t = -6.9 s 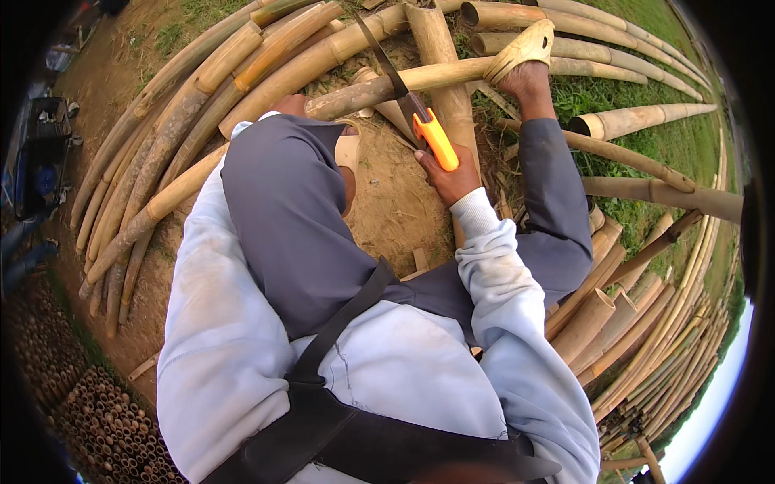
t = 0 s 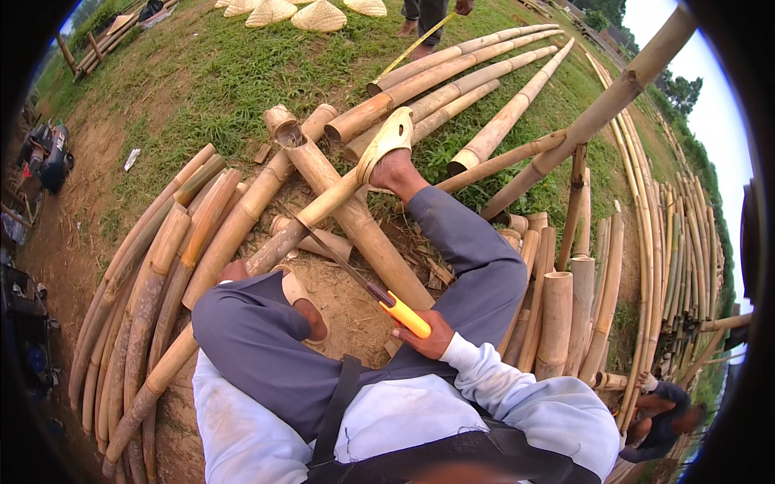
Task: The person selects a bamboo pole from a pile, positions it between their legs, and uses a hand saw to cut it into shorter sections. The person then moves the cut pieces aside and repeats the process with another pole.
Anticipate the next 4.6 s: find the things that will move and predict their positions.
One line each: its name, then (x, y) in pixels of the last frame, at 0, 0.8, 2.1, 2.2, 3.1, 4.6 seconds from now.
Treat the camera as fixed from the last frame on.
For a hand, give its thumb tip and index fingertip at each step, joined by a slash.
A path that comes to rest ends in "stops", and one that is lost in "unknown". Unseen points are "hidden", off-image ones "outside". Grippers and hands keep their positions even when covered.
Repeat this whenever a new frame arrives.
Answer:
hand saw with orange handle: (369, 288) (369, 286) (382, 289) (332, 248) (379, 291) (388, 298)
right hand: (394, 334)/(405, 332) (393, 332)/(404, 331) (402, 329)/(405, 322) (366, 298)/(374, 296) (397, 325)/(406, 324) (407, 333)/(414, 331)

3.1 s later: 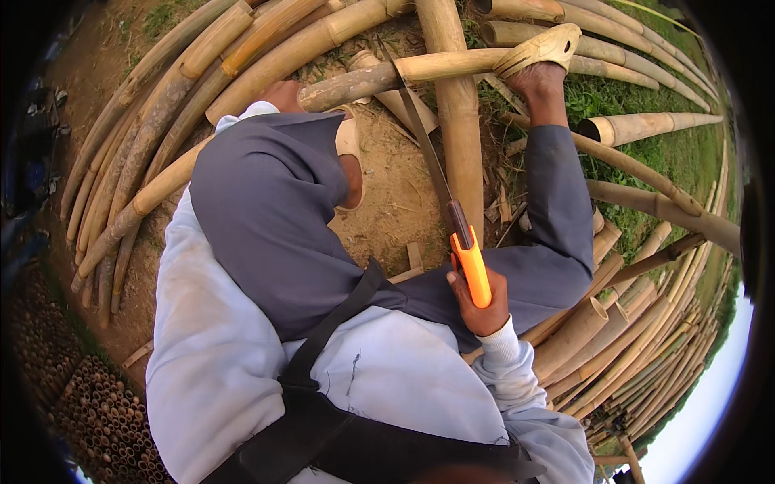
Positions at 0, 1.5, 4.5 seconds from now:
hand saw with orange handle: (448, 203) (455, 219) (435, 165)
right hand: (445, 253)/(454, 257) (452, 272)/(458, 272) (437, 238)/(444, 243)

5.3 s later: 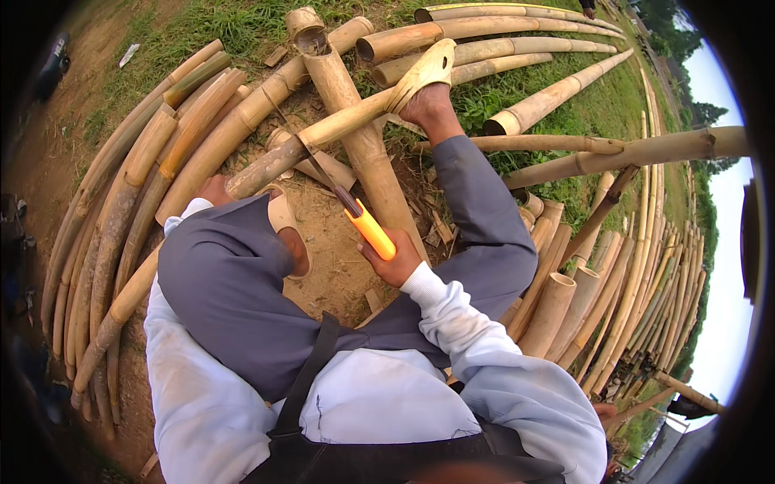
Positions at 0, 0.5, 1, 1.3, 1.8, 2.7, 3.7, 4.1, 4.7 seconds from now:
hand saw with orange handle: (339, 191) (347, 224) (363, 234) (297, 208) (456, 202) (568, 285) (377, 159) (419, 194) (532, 303)
long bamboo pole with grey patches: hidden hidden (145, 277) (148, 300) (127, 262) (123, 265) (144, 260) (153, 289) (218, 195)
right hand: (359, 247)/(368, 246) (381, 275)/(384, 272) (394, 285)/(393, 275) (347, 240)/(352, 233) (491, 301)/(491, 302) (558, 332)/(558, 329) (408, 231)/(415, 223) (371, 113)/(379, 136) (342, 114)/(370, 119)

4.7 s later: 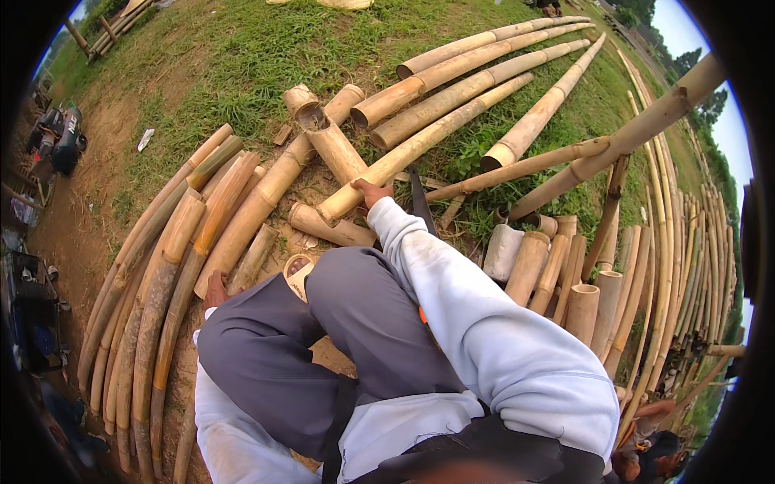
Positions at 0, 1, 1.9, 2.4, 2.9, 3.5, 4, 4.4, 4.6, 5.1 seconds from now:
yellowish bamboo section: (430, 136) (547, 210) (500, 225) (542, 203) (543, 262) (619, 351) (621, 323) (631, 316) stops
left hand: (242, 291)/(225, 275) (440, 186)/(422, 157) (510, 195)/(492, 194) (567, 283)/(550, 252) (499, 433)/(506, 399) (536, 365)/(544, 330) (404, 220)/(406, 189) (268, 188)/(258, 170) (247, 215)/(236, 198) (232, 247)/(222, 234)
right hand: (351, 182)/(378, 180) (561, 251)/(526, 241) (507, 396)/(520, 347) (571, 297)/(602, 246) (527, 404)/(552, 377) (553, 435)/(578, 430) (566, 414)/(582, 412) (574, 332)/(598, 316) (447, 249)/(459, 205) (370, 242)/(383, 226)

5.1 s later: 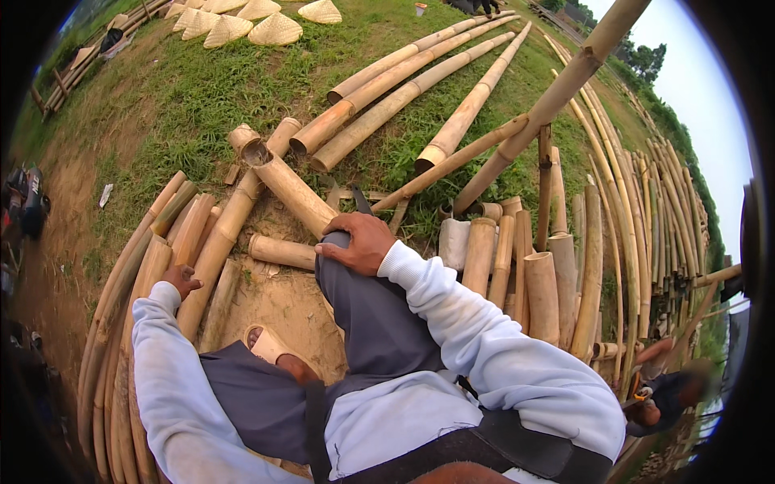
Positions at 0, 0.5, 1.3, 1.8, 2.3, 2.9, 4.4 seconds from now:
right hand: (320, 251)/(331, 237) (328, 246)/(341, 231) (335, 243)/(345, 233) (339, 241)/(349, 228) (339, 240)/(348, 228) (340, 240)/(347, 227) (428, 121)/(424, 123)

